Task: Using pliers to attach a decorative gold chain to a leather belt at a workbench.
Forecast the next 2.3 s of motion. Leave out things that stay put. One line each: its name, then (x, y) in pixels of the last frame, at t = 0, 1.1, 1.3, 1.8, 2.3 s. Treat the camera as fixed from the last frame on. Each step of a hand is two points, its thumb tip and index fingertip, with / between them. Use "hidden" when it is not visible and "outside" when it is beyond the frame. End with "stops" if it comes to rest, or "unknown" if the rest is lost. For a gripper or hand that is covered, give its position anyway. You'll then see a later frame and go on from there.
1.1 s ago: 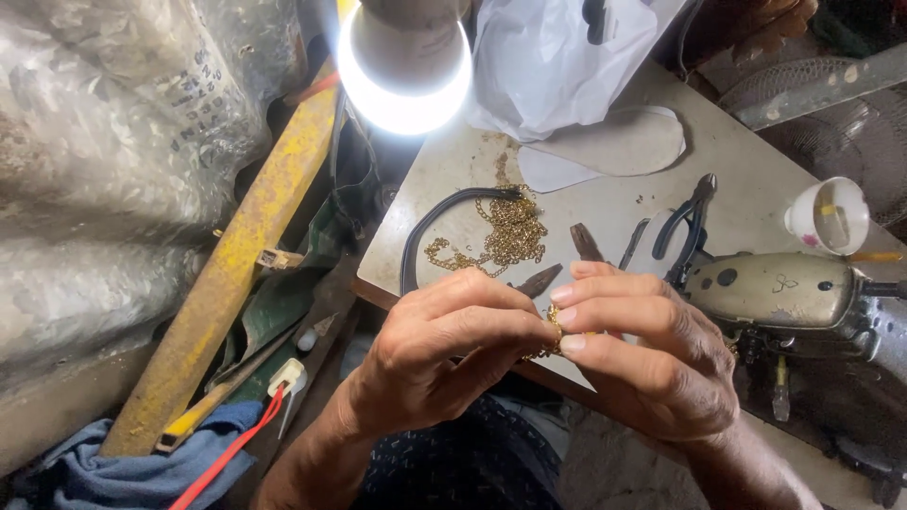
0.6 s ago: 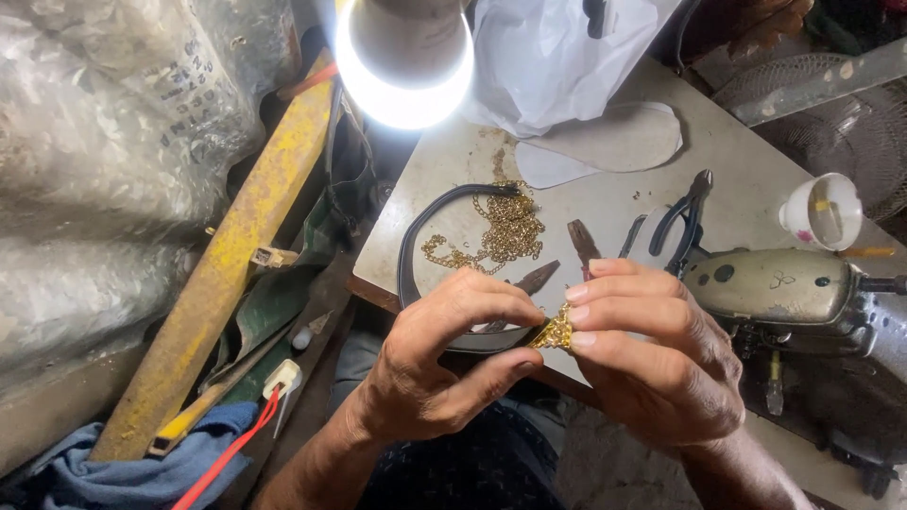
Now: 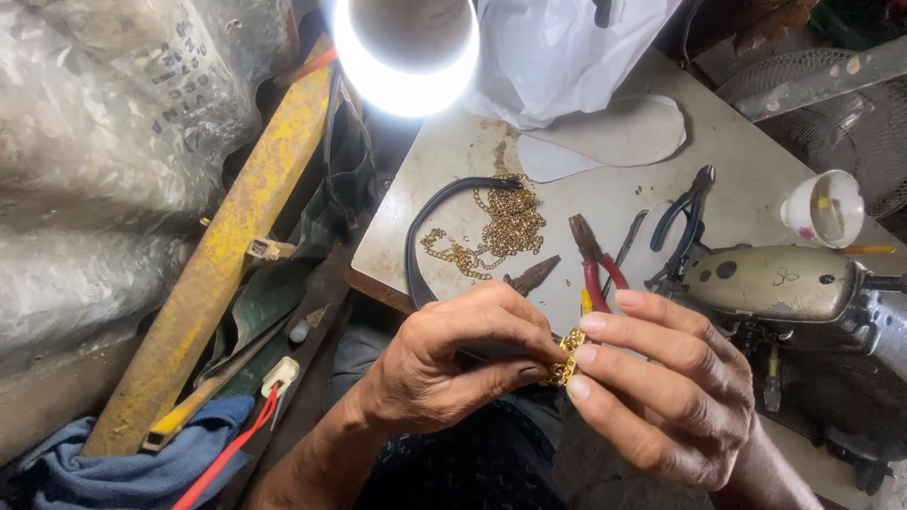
left hand: (541, 372)/(557, 351) (546, 369)/(550, 354) (548, 371)/(562, 357) (540, 356)/(547, 352) (532, 352)/(544, 350)
right hand: (585, 389)/(576, 387) (589, 388)/(582, 375) (582, 385)/(579, 371) (568, 376)/(570, 363) (564, 380)/(571, 372)

